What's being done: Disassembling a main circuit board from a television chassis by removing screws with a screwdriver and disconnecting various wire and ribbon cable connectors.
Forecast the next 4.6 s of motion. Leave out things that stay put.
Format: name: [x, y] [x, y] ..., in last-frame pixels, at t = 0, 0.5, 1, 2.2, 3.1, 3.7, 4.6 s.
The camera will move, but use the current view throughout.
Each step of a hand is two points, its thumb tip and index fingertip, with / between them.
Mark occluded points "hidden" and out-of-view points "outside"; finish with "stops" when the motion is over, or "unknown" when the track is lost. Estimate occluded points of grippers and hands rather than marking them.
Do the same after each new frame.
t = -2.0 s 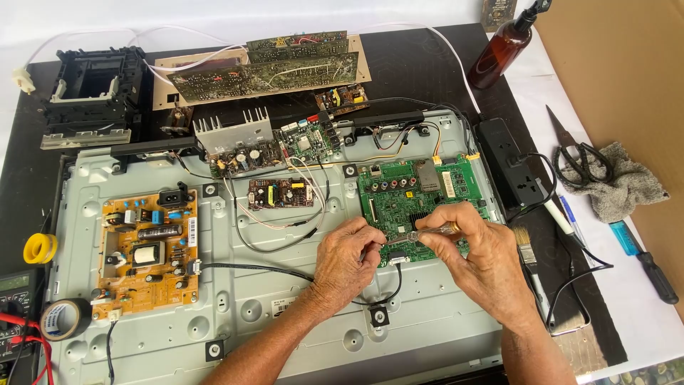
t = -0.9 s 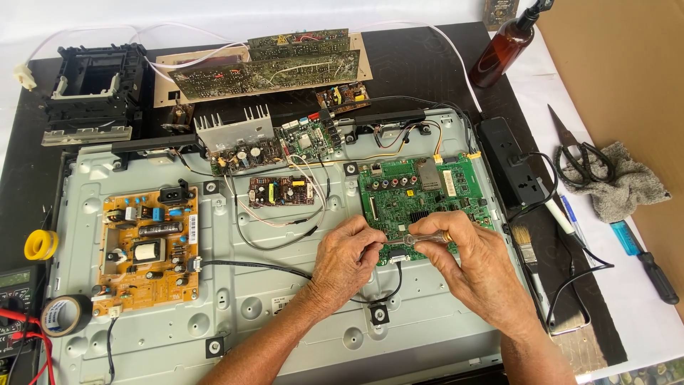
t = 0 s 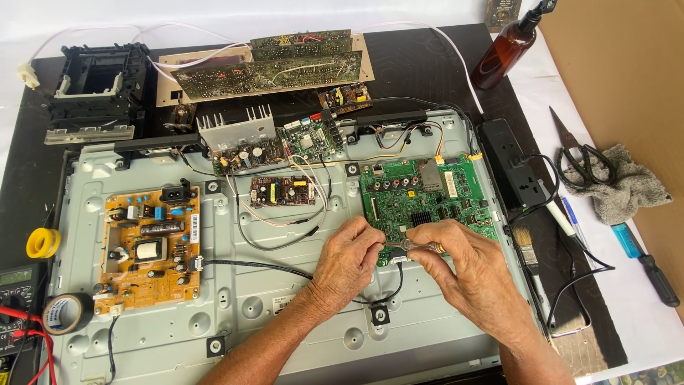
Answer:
clear-handled tester screwdriver: [419, 246] [420, 248] [420, 246] [406, 248] [403, 251] [405, 257] [404, 257]
right hand: [413, 255]/[418, 235] [415, 258]/[419, 244] [412, 255]/[419, 237] [398, 256]/[415, 242] [400, 261]/[407, 243] [409, 265]/[398, 248] [409, 265]/[385, 244]

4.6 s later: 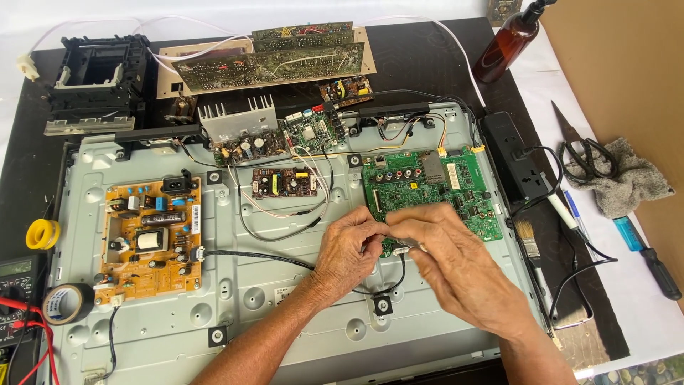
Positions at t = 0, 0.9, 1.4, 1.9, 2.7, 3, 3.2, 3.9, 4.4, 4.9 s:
clear-handled tester screwdriver: [408, 243] [413, 236] [412, 243] [411, 240] [408, 237] [414, 237] [410, 246] [412, 243] [413, 244] [425, 242]
left hand: [374, 236]/[393, 231] [371, 233]/[390, 231] [373, 234]/[391, 231] [372, 233]/[389, 231] [372, 233]/[389, 232] [367, 217]/[379, 209] [346, 198]/[353, 182] [343, 229]/[344, 231] [341, 223]/[346, 222] [363, 216]/[362, 216]
right hand: [413, 250]/[390, 230] [402, 251]/[402, 213] [406, 252]/[397, 228] [389, 256]/[410, 228] [406, 247]/[399, 225] [402, 250]/[407, 222] [396, 257]/[399, 235] [409, 253]/[407, 235] [411, 252]/[407, 237] [418, 252]/[409, 228]

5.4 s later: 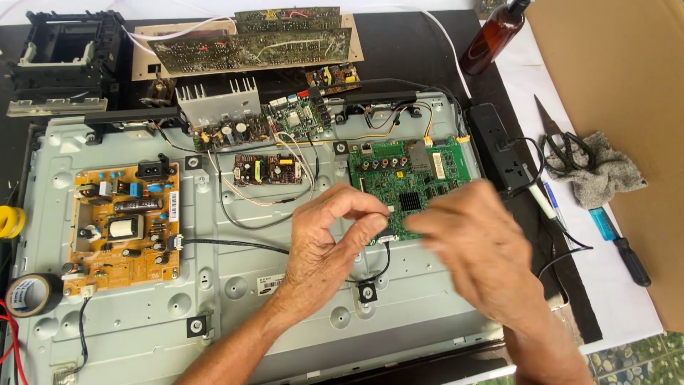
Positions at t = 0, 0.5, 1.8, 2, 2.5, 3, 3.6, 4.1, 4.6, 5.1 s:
left hand: [385, 215]/[387, 215] [397, 208]/[414, 204] [467, 126]/[462, 122] [463, 117]/[458, 123] [463, 128]/[459, 127] [460, 127]/[463, 122] [455, 132]/[460, 112] [449, 129]/[458, 115] [452, 127]/[461, 116] [455, 130]/[461, 119]
right hand: [433, 236]/[414, 234] [408, 218]/[415, 198] [456, 132]/[458, 134] [457, 133]/[458, 135] [460, 130]/[462, 132] [463, 128]/[465, 130] [454, 133]/[456, 130] [457, 135]/[457, 132] stops

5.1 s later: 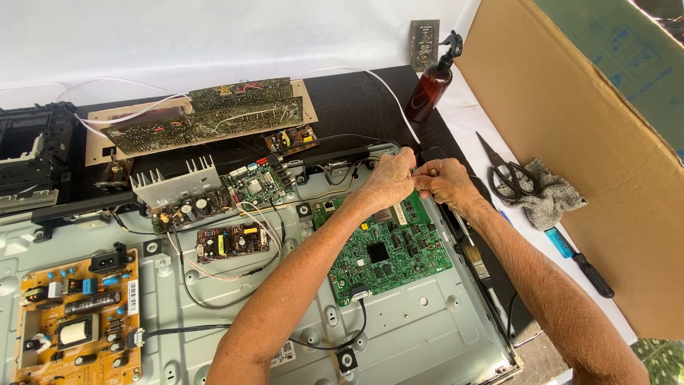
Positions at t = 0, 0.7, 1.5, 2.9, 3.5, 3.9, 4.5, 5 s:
clear-handled tester screwdriver: [425, 173] [456, 182] [460, 173] [443, 170] [442, 170] [440, 161] stops
left hand: [409, 178]/[413, 167] [423, 178]/[429, 171] [437, 186]/[438, 188] [411, 185]/[411, 183] [412, 182]/[409, 183] [411, 185]/[412, 179] [409, 184]/[420, 167] [409, 184]/[419, 167]
right hand: [415, 184]/[415, 181] [455, 166]/[443, 147] [462, 161]/[467, 153] [455, 158]/[455, 155] [452, 159]/[454, 155] [445, 144]/[448, 142] [436, 150]/[445, 137] [435, 154]/[447, 143]

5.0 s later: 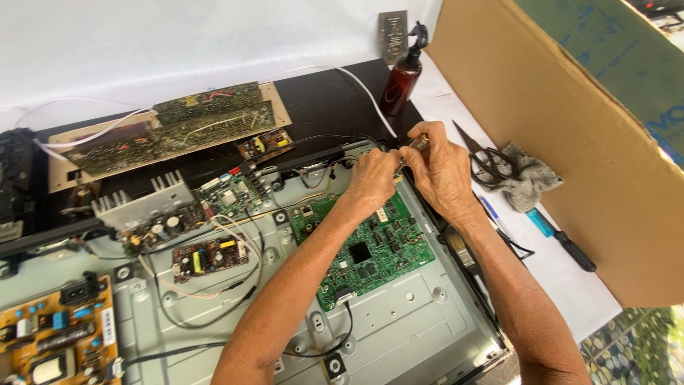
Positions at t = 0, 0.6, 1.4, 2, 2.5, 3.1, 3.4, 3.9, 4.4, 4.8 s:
clear-handled tester screwdriver: [413, 150] [422, 155] [403, 158] [402, 148] [398, 156] [402, 151] [401, 150] [406, 152] stops
right hand: [405, 149]/[416, 136] [427, 142]/[438, 135] [399, 157]/[405, 147] [396, 155]/[399, 139] [400, 154]/[399, 139] [392, 152]/[399, 130] [398, 156]/[401, 134] [397, 153]/[405, 134] [404, 157]/[409, 140] [403, 155]/[411, 138]

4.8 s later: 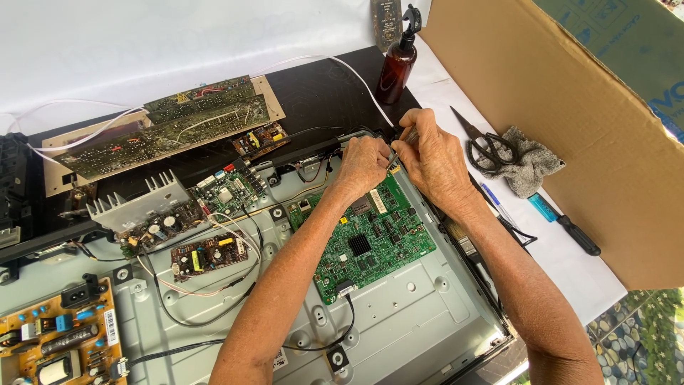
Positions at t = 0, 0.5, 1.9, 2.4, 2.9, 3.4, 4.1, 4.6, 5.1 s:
left hand: [382, 168]/[391, 156] [383, 166]/[388, 159] [386, 165]/[385, 166] [389, 160]/[387, 167] [384, 164]/[389, 163] [382, 166]/[384, 167] [380, 167]/[384, 171] [390, 165]/[387, 171] [400, 162]/[396, 168]
right hand: [399, 145]/[406, 127] [389, 143]/[404, 125] [394, 150]/[383, 128] [385, 147]/[385, 127] [369, 151]/[378, 126] [381, 148]/[391, 127] [380, 146]/[384, 122] [377, 146]/[387, 133] [385, 146]/[392, 132]

